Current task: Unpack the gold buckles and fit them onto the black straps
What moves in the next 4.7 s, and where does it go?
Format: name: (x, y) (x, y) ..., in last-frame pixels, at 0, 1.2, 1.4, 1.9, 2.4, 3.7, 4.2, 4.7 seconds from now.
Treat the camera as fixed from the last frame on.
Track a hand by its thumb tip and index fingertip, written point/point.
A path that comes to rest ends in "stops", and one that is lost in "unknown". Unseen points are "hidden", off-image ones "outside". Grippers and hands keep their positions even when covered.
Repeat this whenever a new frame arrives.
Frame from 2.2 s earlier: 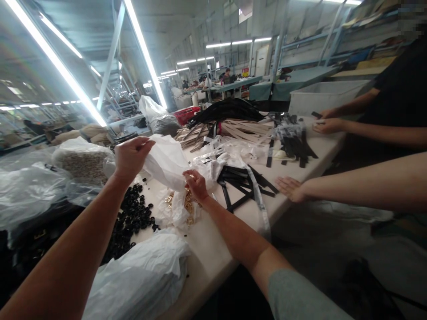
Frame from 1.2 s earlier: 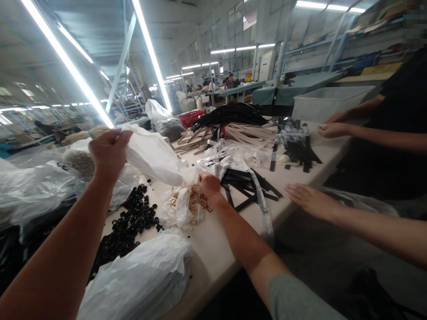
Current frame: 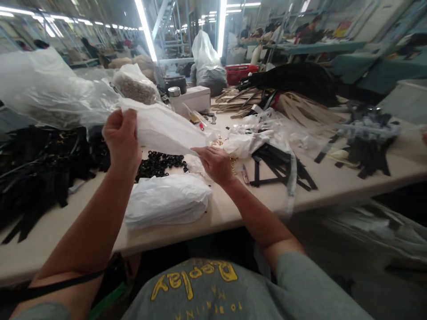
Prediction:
white tissue wrapping sheet: (167, 130) (153, 205) (161, 204) (158, 196) (158, 183) (164, 197) (170, 201) (172, 200)
left hand: (131, 111)/(131, 114) (170, 192)/(171, 179) (166, 185)/(163, 167) (148, 170)/(153, 167) (167, 199)/(168, 201) unknown
right hand: (198, 152)/(191, 149) (174, 204)/(165, 199) (181, 200)/(175, 195) (170, 207)/(174, 204) (173, 216)/(172, 219) (184, 192)/(183, 189) (184, 192)/(184, 190) (196, 177)/(198, 164)

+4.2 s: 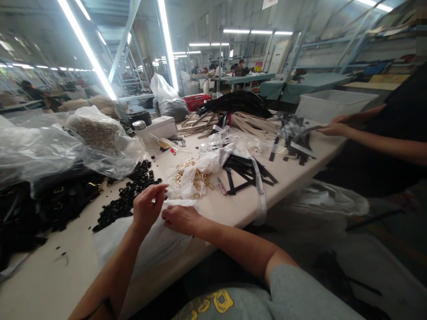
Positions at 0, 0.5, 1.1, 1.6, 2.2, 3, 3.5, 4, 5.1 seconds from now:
crumpled white tissue wrapper: (184, 181) (184, 181) (184, 181) (176, 192) (178, 188) (180, 193) (178, 189) (168, 215) (178, 208)
left hand: (163, 192)/(168, 189) (155, 203)/(149, 188) (157, 199)/(150, 185) (155, 197)/(148, 185) (156, 196)/(148, 184) (156, 196)/(149, 183) (157, 197)/(150, 183) (153, 195)/(146, 184) (174, 163)/(171, 158)
right hand: (166, 222)/(165, 220) (175, 202)/(175, 189) (182, 220)/(179, 192) (180, 208)/(179, 186) (183, 200)/(186, 177) (181, 200)/(184, 191) (175, 187)/(178, 185) (158, 210)/(163, 208) (178, 192)/(180, 190)

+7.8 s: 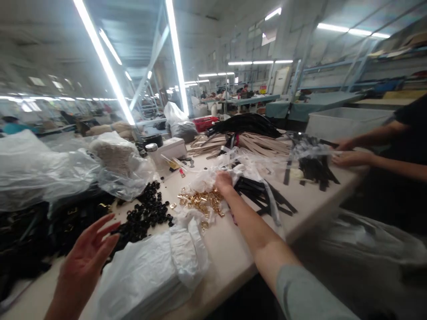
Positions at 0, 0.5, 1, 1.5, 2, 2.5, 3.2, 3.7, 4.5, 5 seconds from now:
white tissue packet of gold buckles: (208, 180) (206, 181) (202, 176) (197, 186) (193, 186) (195, 186) (194, 188) (196, 188) (200, 190) (200, 194)
left hand: (120, 233)/(114, 215) (102, 257)/(103, 239) (183, 193)/(185, 184) (193, 185)/(192, 181) (192, 181)/(189, 177) (192, 186)/(190, 179) (194, 189)/(193, 181) (198, 181)/(195, 181) (199, 192)/(195, 178) (199, 189)/(197, 180)
right hand: (219, 176)/(218, 178) (213, 178)/(212, 181) (199, 169)/(201, 169) (195, 189)/(197, 188) (198, 188)/(197, 186) (202, 185)/(198, 185) (200, 188)/(195, 187) (189, 199)/(197, 178) (208, 183)/(205, 186) (212, 179)/(207, 187)

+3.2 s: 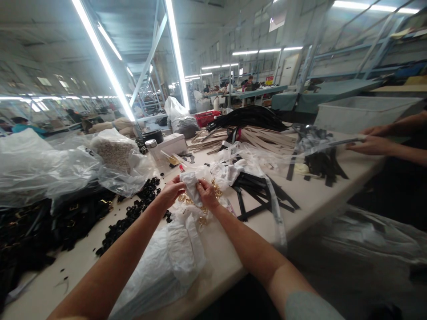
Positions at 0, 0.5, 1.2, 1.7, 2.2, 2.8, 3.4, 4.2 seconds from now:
white tissue packet of gold buckles: (191, 185) (194, 184) (198, 186) (198, 190) (197, 189) (194, 173) (198, 171) (193, 165)
left hand: (190, 186)/(189, 177) (195, 178)/(191, 177) (195, 189)/(192, 174) (195, 185)/(194, 177) (192, 173)/(191, 175) (189, 155)/(187, 158) (193, 151)/(192, 157) (186, 145)/(185, 150)
right hand: (196, 184)/(192, 183) (184, 196)/(194, 174) (205, 179)/(203, 182) (209, 175)/(204, 183) unknown

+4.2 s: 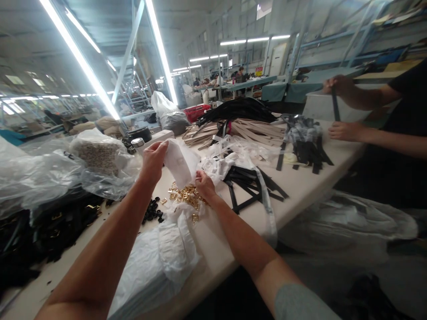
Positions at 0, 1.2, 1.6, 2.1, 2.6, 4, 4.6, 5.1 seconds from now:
white tissue packet of gold buckles: (181, 163) (180, 159) (176, 162) (167, 157) (165, 158) (180, 176) (173, 175) (153, 156)
left hand: (170, 142)/(170, 148) (168, 138)/(168, 143) (165, 143)/(165, 147) (147, 142)/(147, 144) (149, 145)/(148, 145) (162, 155)/(165, 161) (160, 171)/(156, 170) (131, 148)/(128, 148)
right hand: (197, 182)/(194, 175) (194, 179)/(188, 171) (184, 183)/(184, 175) (195, 181)/(193, 183) (189, 184)/(185, 178) (187, 186)/(186, 183) (191, 181)/(189, 181) (205, 178)/(202, 176)

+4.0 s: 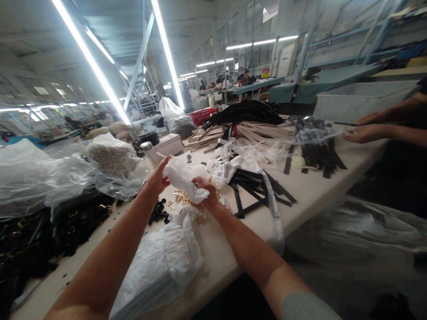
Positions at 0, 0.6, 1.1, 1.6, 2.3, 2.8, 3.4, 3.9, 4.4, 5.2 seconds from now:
white tissue packet of gold buckles: (185, 179) (179, 178) (160, 159) (149, 190) (123, 258) (142, 238) (136, 258) (135, 258) (137, 260) (135, 270)
left hand: (168, 158)/(171, 164) (166, 174)/(162, 173) (139, 152)/(137, 153) unknown
right hand: (192, 188)/(191, 185) (196, 183)/(194, 183) (209, 181)/(207, 179) (195, 192)/(185, 173) (168, 260)/(164, 265) unknown

